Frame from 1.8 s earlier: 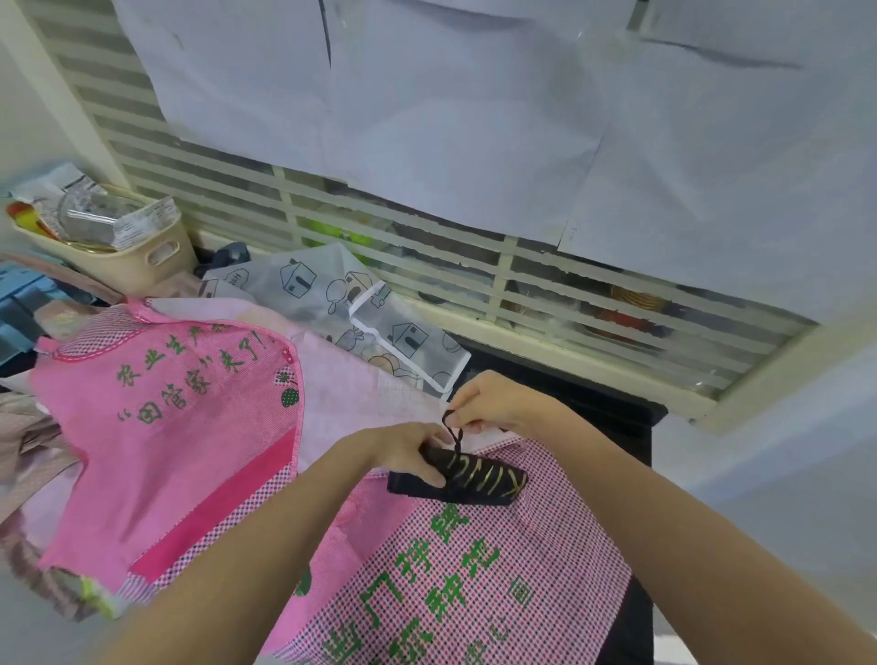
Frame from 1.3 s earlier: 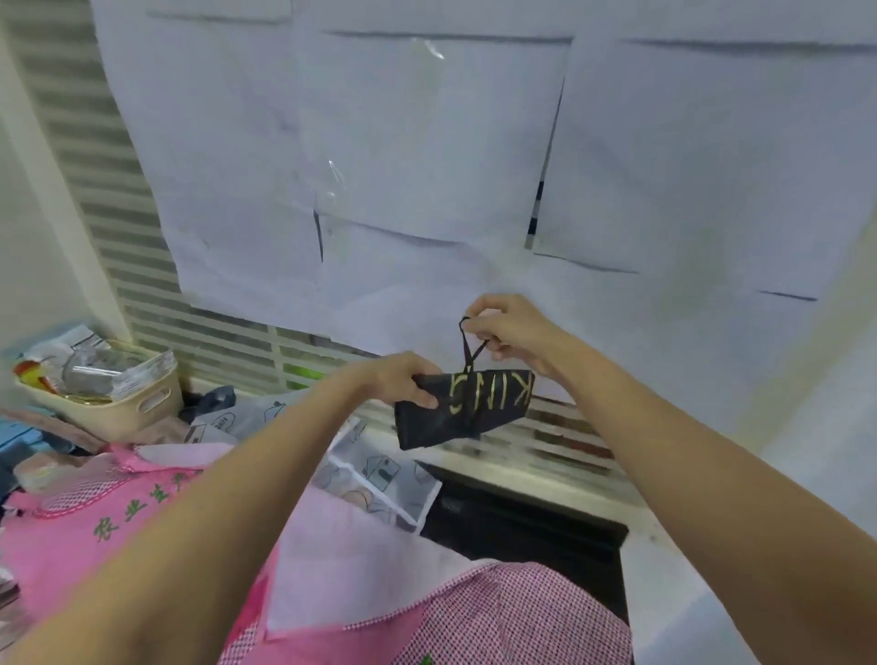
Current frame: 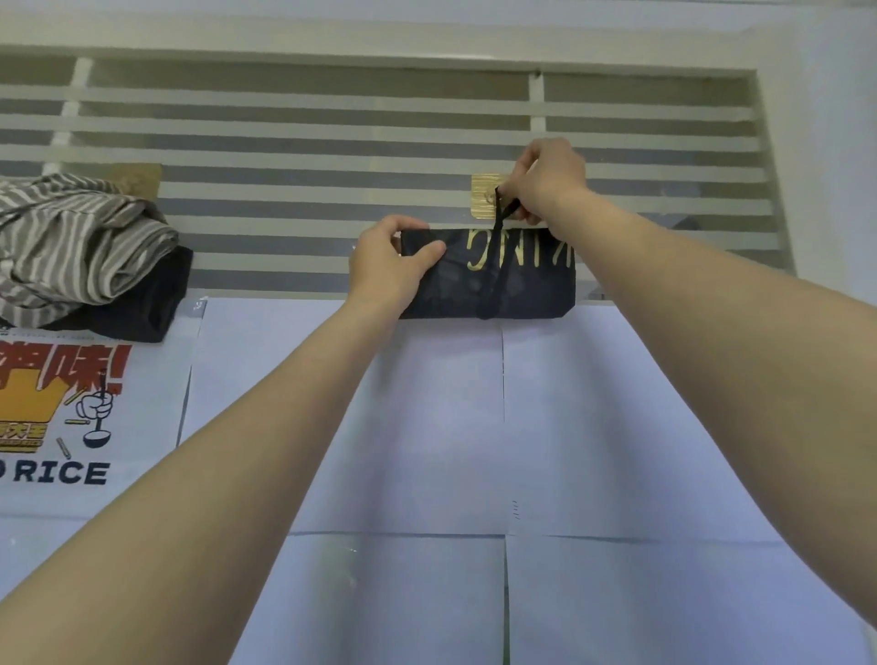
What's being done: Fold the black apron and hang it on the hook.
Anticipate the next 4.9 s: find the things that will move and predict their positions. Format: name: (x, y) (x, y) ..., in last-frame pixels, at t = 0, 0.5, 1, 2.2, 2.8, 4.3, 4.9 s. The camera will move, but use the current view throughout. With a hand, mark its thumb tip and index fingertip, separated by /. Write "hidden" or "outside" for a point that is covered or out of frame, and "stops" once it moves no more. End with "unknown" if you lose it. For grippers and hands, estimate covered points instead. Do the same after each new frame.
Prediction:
folded black apron with gold lettering: (488, 274) (506, 330) (493, 330) (499, 342) (489, 332) (477, 334) (497, 344)
left hand: (441, 236)/(430, 223) (464, 274)/(461, 259) (459, 297)/(431, 269) (474, 371)/(461, 306) (448, 361)/(429, 279) (417, 352)/(390, 316) (454, 341)/(410, 303)
right hand: (511, 179)/(519, 174) (515, 226)/(518, 212) (526, 273)/(531, 264) (544, 327)/(532, 313) (513, 402)/(508, 317) (537, 290)/(536, 295) (557, 315)/(588, 289)

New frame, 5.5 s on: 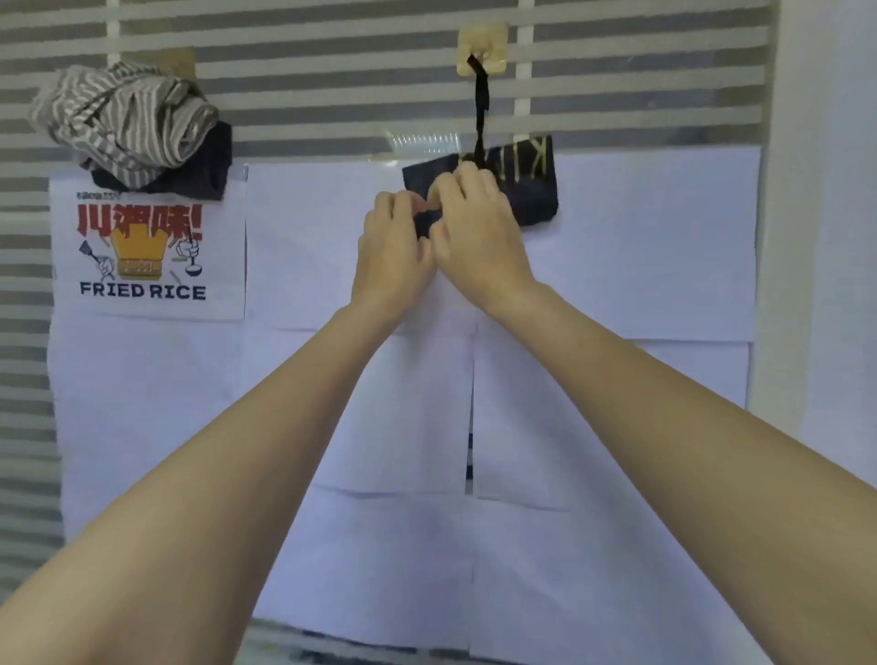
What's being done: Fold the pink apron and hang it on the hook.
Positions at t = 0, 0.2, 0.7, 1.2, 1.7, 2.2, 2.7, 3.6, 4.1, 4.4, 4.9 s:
left hand: (420, 229)/(422, 211) (371, 487)/(370, 470) outside outside outside (151, 623)/(114, 615) (270, 590)/(298, 551) (475, 436)/(478, 451) outside outside outside
right hand: (450, 217)/(438, 199) (381, 477)/(371, 472) outside outside (329, 537)/(327, 547) (247, 552)/(259, 560) (301, 378)/(294, 396) (476, 547)/(492, 559) outside outside outside

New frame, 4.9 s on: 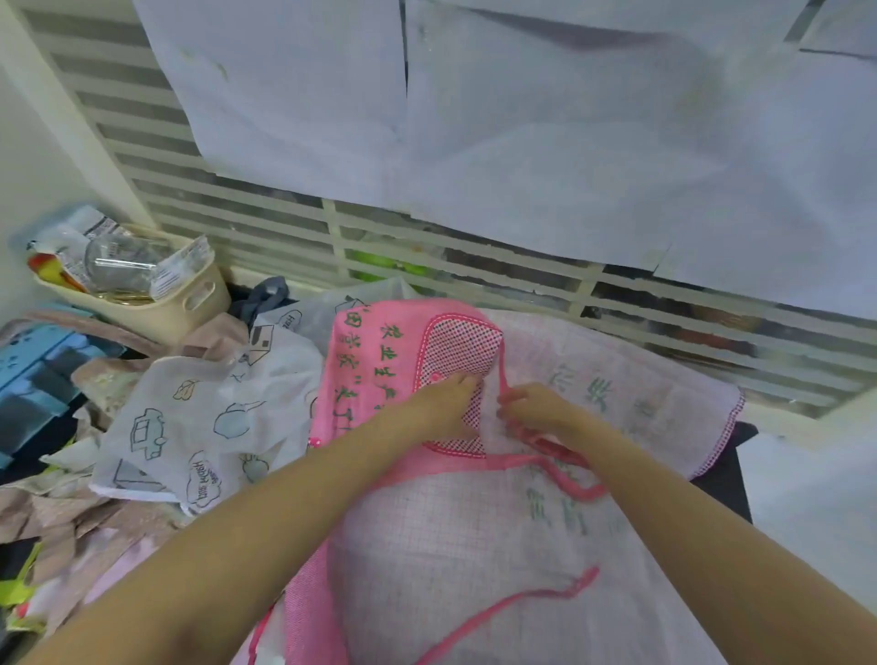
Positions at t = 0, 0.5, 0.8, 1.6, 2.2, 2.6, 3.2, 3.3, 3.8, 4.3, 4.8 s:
pink checkered apron with green lettering: (480, 500) (452, 511) (377, 507) (401, 497) (378, 483) (375, 538) (475, 595) (461, 584) (462, 556) (480, 541) (491, 511)
left hand: (479, 432)/(483, 368) (351, 255)/(345, 254) outside (321, 327)/(315, 307) (232, 293)/(229, 296) (294, 389)/(274, 376) (433, 395)/(422, 386) (386, 387)/(378, 387) (459, 389)/(474, 378) (433, 346)/(427, 341) (424, 322)/(424, 326)
right hand: (496, 415)/(495, 404) (411, 260)/(397, 261) (259, 421)/(299, 348) (426, 402)/(462, 366) (392, 434)/(419, 376) (431, 502)/(454, 441) (662, 560)/(664, 547) (631, 551)/(621, 535) (586, 493)/(607, 457) (635, 454)/(638, 445) (708, 365)/(718, 370)

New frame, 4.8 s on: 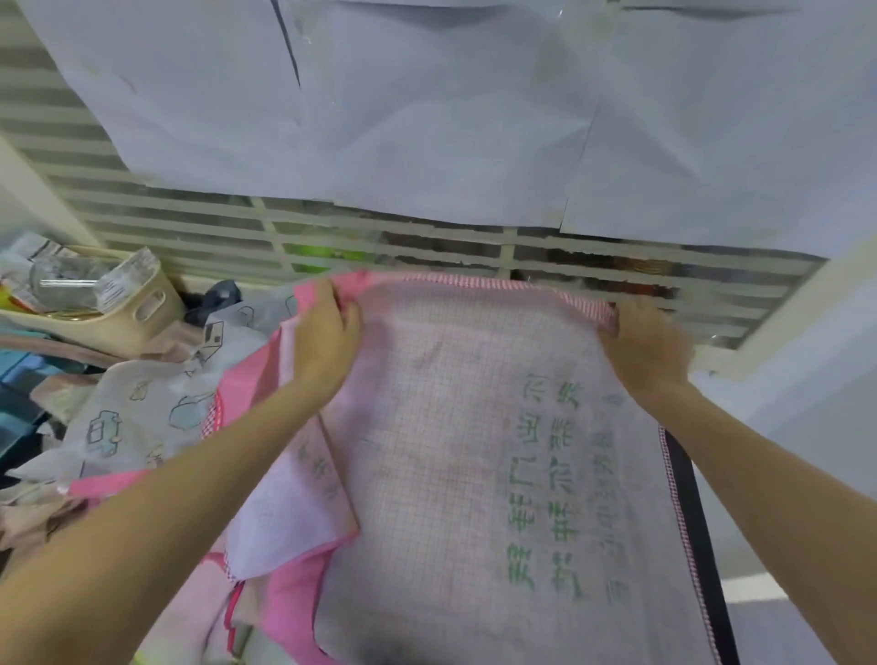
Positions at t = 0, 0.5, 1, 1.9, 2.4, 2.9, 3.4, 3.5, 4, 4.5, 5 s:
pink checkered apron with green lettering: (425, 466) (430, 514) (418, 500) (398, 498) (356, 481) (363, 459) (357, 498) (375, 484) (369, 501) (362, 465) (369, 462)
left hand: (346, 301)/(347, 305) (315, 456)/(322, 435) (362, 429)/(342, 443) (294, 450)/(273, 421) (184, 385)/(186, 387) (204, 343)/(220, 285) (233, 570)/(264, 535) (213, 622)/(251, 579) (250, 450)/(240, 464) (224, 482)/(234, 493) (291, 386)/(281, 410)
right hand: (610, 309)/(621, 314) (591, 520)/(588, 498) (413, 413)/(368, 372) (402, 396)/(409, 373) (336, 335)/(326, 327) (345, 345)/(341, 280) (358, 469)/(360, 446) (317, 520)/(315, 510) (272, 600)/(293, 550) (391, 435)/(403, 441) (482, 564)/(469, 512)

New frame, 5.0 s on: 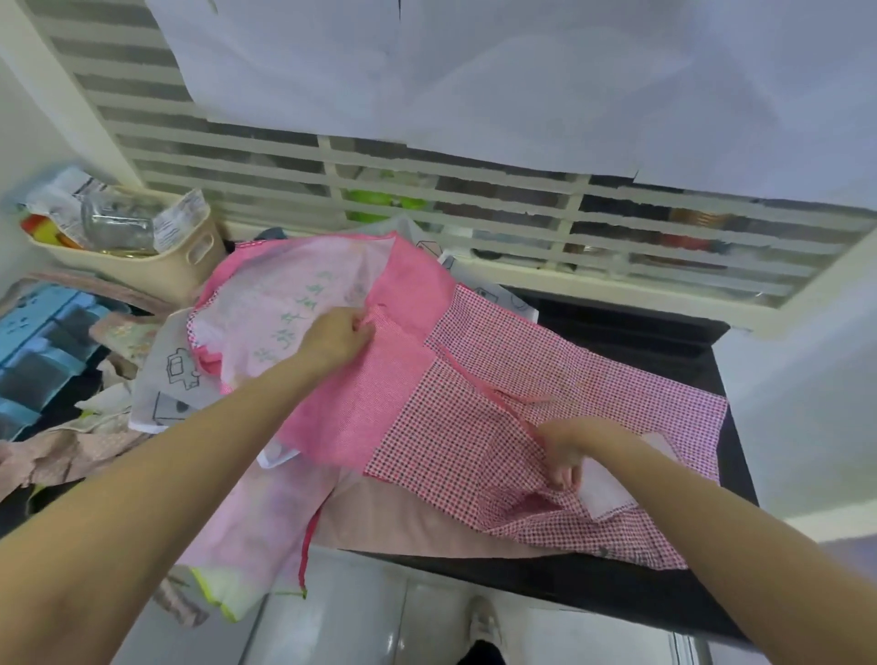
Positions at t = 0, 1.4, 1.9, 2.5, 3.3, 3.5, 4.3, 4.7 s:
pink checkered apron with green lettering: (445, 398) (466, 398) (487, 413) (498, 405) (483, 403) (473, 439) (486, 396) (482, 398)
left hand: (371, 322)/(365, 343) (484, 534)/(477, 519) (471, 412)/(475, 409) (474, 444)/(465, 430) (394, 463)/(398, 463) (348, 464)/(348, 458) (393, 304)/(384, 308) (411, 301)/(409, 289)
right hand: (554, 491)/(531, 449) (680, 499)/(679, 471) (627, 481)/(606, 437) (596, 436)/(585, 418) (637, 532)/(627, 484) (682, 554)/(665, 529) (633, 387)/(623, 376) (563, 368)/(563, 368)

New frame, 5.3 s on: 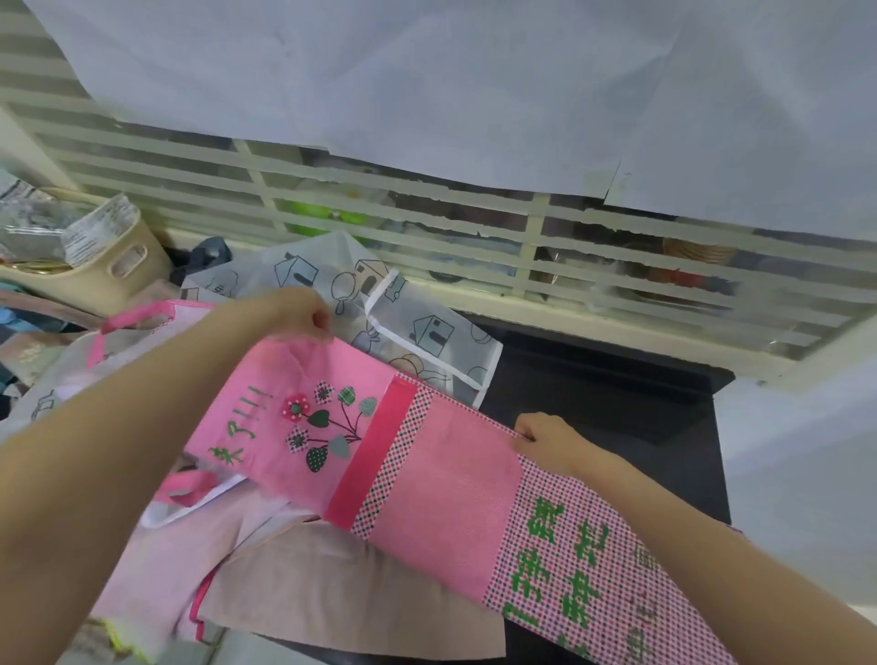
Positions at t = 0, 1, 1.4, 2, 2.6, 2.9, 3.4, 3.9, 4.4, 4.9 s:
pink checkered apron with green lettering: (411, 459) (368, 400) (370, 405) (353, 387) (367, 397) (391, 390) (445, 415) (438, 416) (421, 408) (426, 406)
left hand: (329, 338)/(318, 339) (417, 437)/(428, 393) (463, 413)/(491, 382) (439, 382)/(452, 371) (468, 385)/(473, 375) (505, 395)/(510, 369) (538, 449)/(510, 397) (571, 545)/(577, 528) (567, 493)/(559, 498) (555, 512)/(538, 511)
right hand: (509, 437)/(523, 447) (488, 431)/(490, 446) (485, 418)/(467, 403) (497, 428)/(494, 440) (553, 471)/(553, 464) (588, 450)/(601, 465) (632, 543)/(600, 506) (626, 492)/(613, 491) (598, 447)/(624, 463) (596, 443)/(610, 461)

